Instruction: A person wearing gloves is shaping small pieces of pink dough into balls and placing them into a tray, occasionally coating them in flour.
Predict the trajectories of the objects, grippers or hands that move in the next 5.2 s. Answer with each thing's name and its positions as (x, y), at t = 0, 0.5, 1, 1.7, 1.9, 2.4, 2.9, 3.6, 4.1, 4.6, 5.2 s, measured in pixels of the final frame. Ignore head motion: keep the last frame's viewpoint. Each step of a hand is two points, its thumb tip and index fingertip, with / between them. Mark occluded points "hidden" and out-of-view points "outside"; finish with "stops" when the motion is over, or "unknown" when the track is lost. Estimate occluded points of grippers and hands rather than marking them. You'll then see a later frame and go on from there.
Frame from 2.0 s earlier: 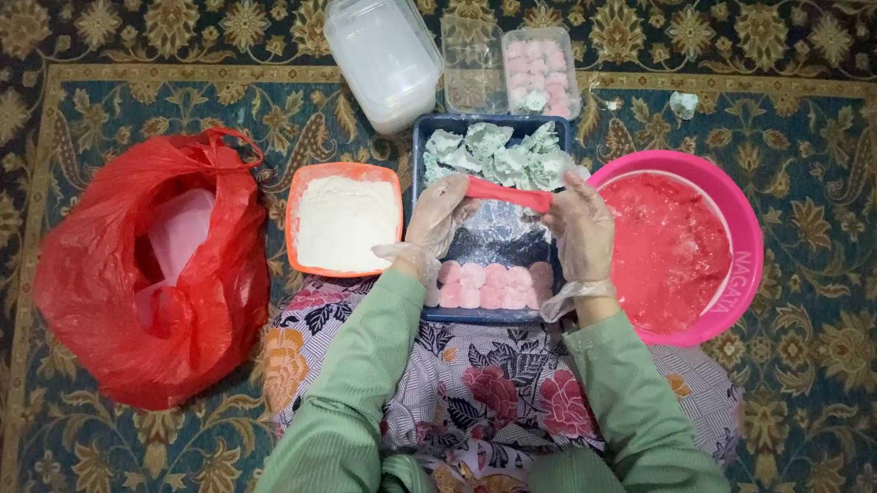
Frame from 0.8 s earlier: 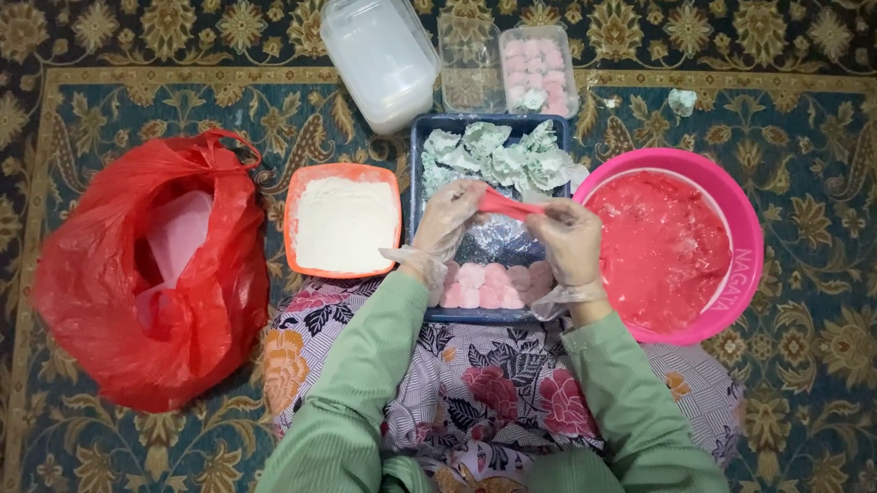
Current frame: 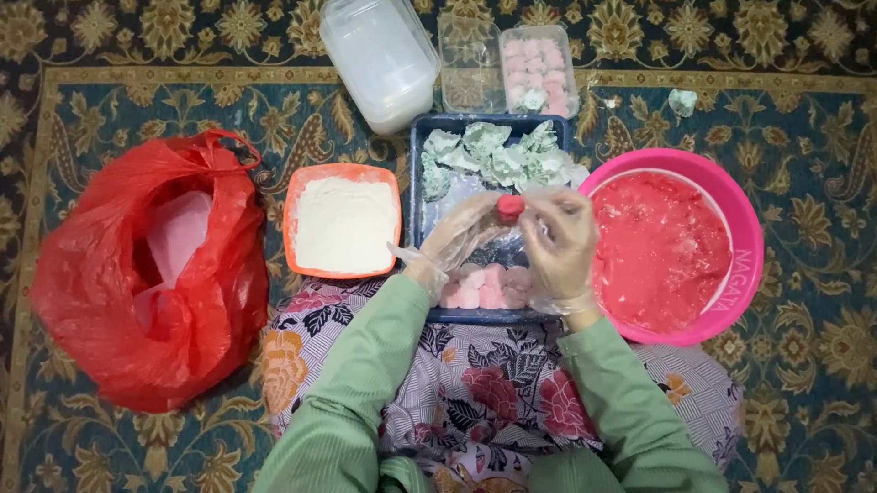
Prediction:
left hand: (484, 213)/(508, 192) (515, 198)/(512, 207) (476, 174)/(480, 183) (517, 199)/(515, 216) (522, 201)/(518, 213) (479, 178)/(483, 181) (501, 242)/(510, 189) (486, 182)/(491, 197) (510, 201)/(519, 198) (519, 203)/(518, 212) (475, 181)/(481, 186)
right hand: (519, 213)/(524, 195) (509, 225)/(516, 214) (559, 197)/(568, 179) (496, 230)/(510, 204) (508, 225)/(514, 213) (545, 207)/(559, 199) (519, 218)/(520, 193) (505, 230)/(507, 218) (527, 208)/(533, 189) (498, 226)/(505, 208) (528, 212)/(539, 200)

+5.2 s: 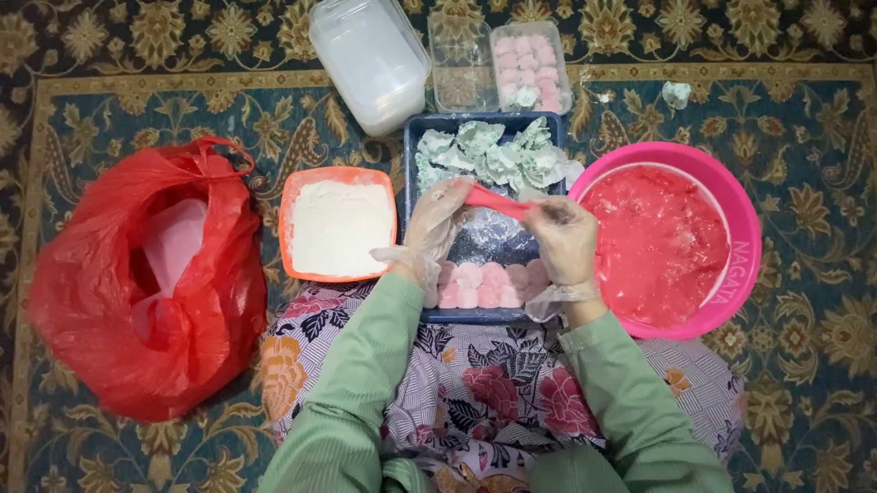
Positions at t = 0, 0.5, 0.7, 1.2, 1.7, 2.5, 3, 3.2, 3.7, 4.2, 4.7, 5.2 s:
small piece of pink dough: (497, 203) (515, 218) (502, 207) (491, 215) (512, 199) (502, 217) (508, 197) (508, 206) (502, 221) (492, 222) (517, 199) (507, 206)
left hand: (467, 181)/(473, 186) (484, 238)/(521, 207) (499, 198)/(507, 204) (487, 190)/(490, 198) (486, 202)/(504, 189) (510, 194)/(510, 213) (479, 182)/(488, 185) (488, 193)/(514, 198) (512, 210)/(505, 211) (488, 190)/(484, 204) (491, 189)/(513, 196) (499, 191)/(512, 207)
right hand: (521, 211)/(532, 199) (499, 219)/(506, 205) (492, 221)/(514, 186) (496, 227)/(504, 214) (541, 202)/(556, 169) (500, 226)/(509, 213) (536, 200)/(549, 172) (514, 211)/(509, 198) (496, 230)/(498, 217) (495, 229)/(503, 217) (543, 197)/(558, 171) (498, 218)/(518, 186)

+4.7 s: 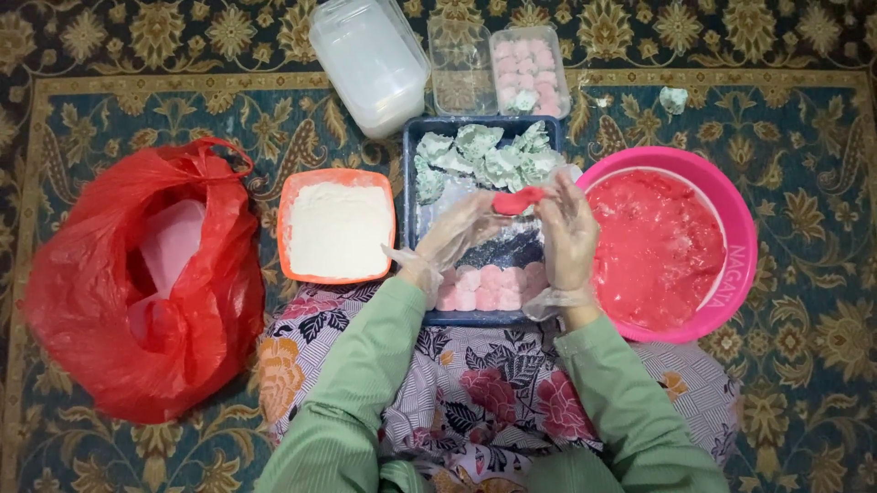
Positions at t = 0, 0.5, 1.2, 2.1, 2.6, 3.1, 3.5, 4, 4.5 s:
small piece of pink dough: (517, 201) (507, 208) (490, 207) (507, 225) (511, 222) (498, 218) (506, 202) (501, 208) (501, 218)
left hand: (490, 191)/(512, 198) (499, 194)/(511, 210) (464, 179)/(470, 189) (514, 213)/(511, 211) (509, 214)/(514, 218) (501, 199)/(503, 199) (477, 191)/(482, 190) (492, 201)/(507, 202) (504, 200)/(502, 212)
right hand: (543, 200)/(557, 174) (497, 221)/(518, 189) (513, 223)/(516, 212) (500, 231)/(496, 217) (505, 230)/(502, 212) (497, 224)/(508, 217) (537, 193)/(544, 187) (501, 222)/(525, 187) (500, 229)/(505, 218)

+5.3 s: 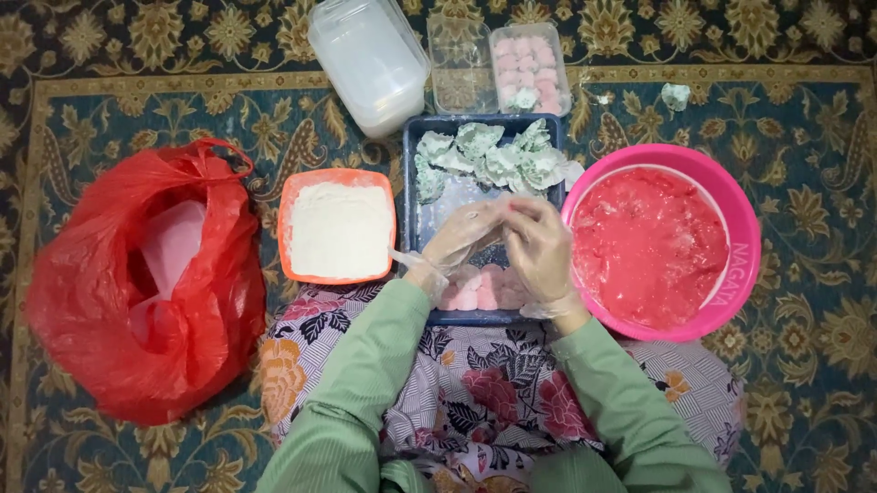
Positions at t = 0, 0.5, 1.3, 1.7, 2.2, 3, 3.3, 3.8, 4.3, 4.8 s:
left hand: (506, 211)/(521, 203) (511, 198)/(510, 207) (500, 217)/(500, 172) (515, 229)/(522, 194) (502, 208)/(503, 193) (492, 199)/(502, 204) (506, 218)/(501, 203) (502, 216)/(516, 204) (501, 195)/(503, 203) (451, 164)/(508, 186)
right hand: (507, 225)/(498, 213) (496, 227)/(499, 219) (494, 223)/(504, 207) (514, 209)/(543, 178) (513, 215)/(514, 196) (531, 206)/(528, 202) (496, 221)/(515, 203) (551, 193)/(540, 207) (498, 225)/(511, 207) (550, 201)/(539, 203)

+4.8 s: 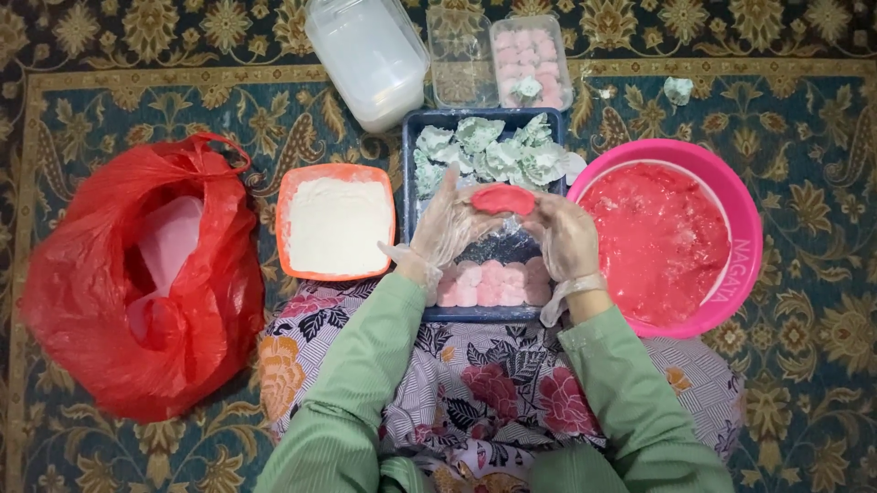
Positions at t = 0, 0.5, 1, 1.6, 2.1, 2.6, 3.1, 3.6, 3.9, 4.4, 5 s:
small piece of pink dough: (503, 200) (513, 208) (500, 210) (510, 222) (506, 226) (498, 220) (513, 218) (490, 208) (507, 219) (512, 216) (514, 224)
left hand: (451, 161)/(508, 182) (501, 196)/(527, 196) (514, 225)/(517, 202) (507, 212)/(520, 206) (502, 221)/(512, 211) (498, 196)/(519, 194) (502, 211)/(531, 204) (472, 196)/(500, 179) (485, 202)/(510, 186) (508, 206)/(522, 207) (523, 220)/(527, 217)
right hand: (550, 198)/(539, 200) (496, 222)/(527, 194) (491, 221)/(506, 202) (506, 223)/(517, 209) (505, 215)/(515, 208) (494, 226)/(499, 207) (503, 219)/(525, 205) (486, 231)/(479, 221) (484, 228)/(504, 196) (497, 223)/(511, 192) (510, 223)/(504, 214)

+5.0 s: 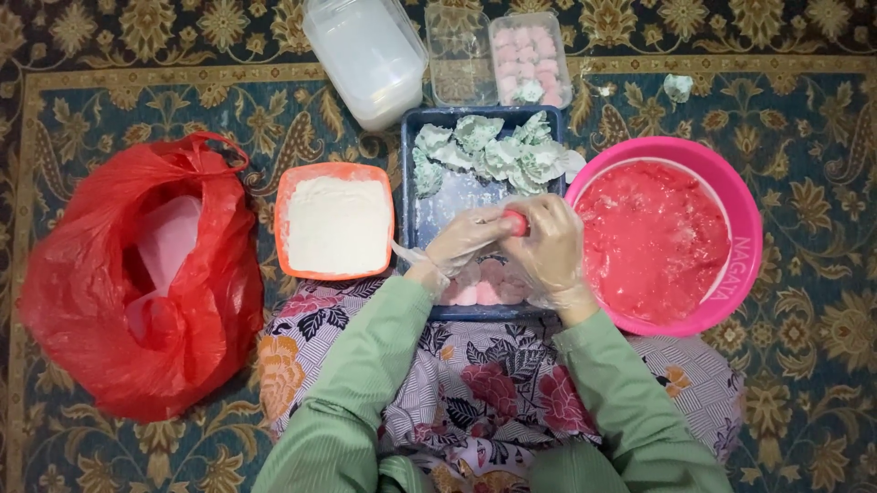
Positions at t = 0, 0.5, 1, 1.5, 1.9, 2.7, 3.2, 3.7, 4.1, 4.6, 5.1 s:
small piece of pink dough: (514, 222) (510, 222) (497, 223) (474, 211) (474, 217) (492, 233) (502, 216) (512, 204) (505, 200) (515, 208) (513, 206)
left hand: (523, 218)/(527, 215) (502, 208)/(522, 187) (523, 244)/(526, 218) (507, 230)/(496, 215) (505, 227)/(492, 223) (513, 243)/(510, 234) (527, 256)/(498, 165) (470, 173)/(480, 161) (501, 199)/(502, 192) (505, 201)/(505, 188) (472, 214)/(514, 184)
right hand: (510, 221)/(505, 212) (492, 226)/(508, 209) (508, 233)/(497, 203) (486, 250)/(511, 187) (478, 248)/(500, 192) (470, 247)/(489, 219) (496, 220)/(512, 198) (511, 215)/(524, 189) (500, 217)/(516, 185) (499, 214)/(534, 178) (513, 208)/(521, 172)

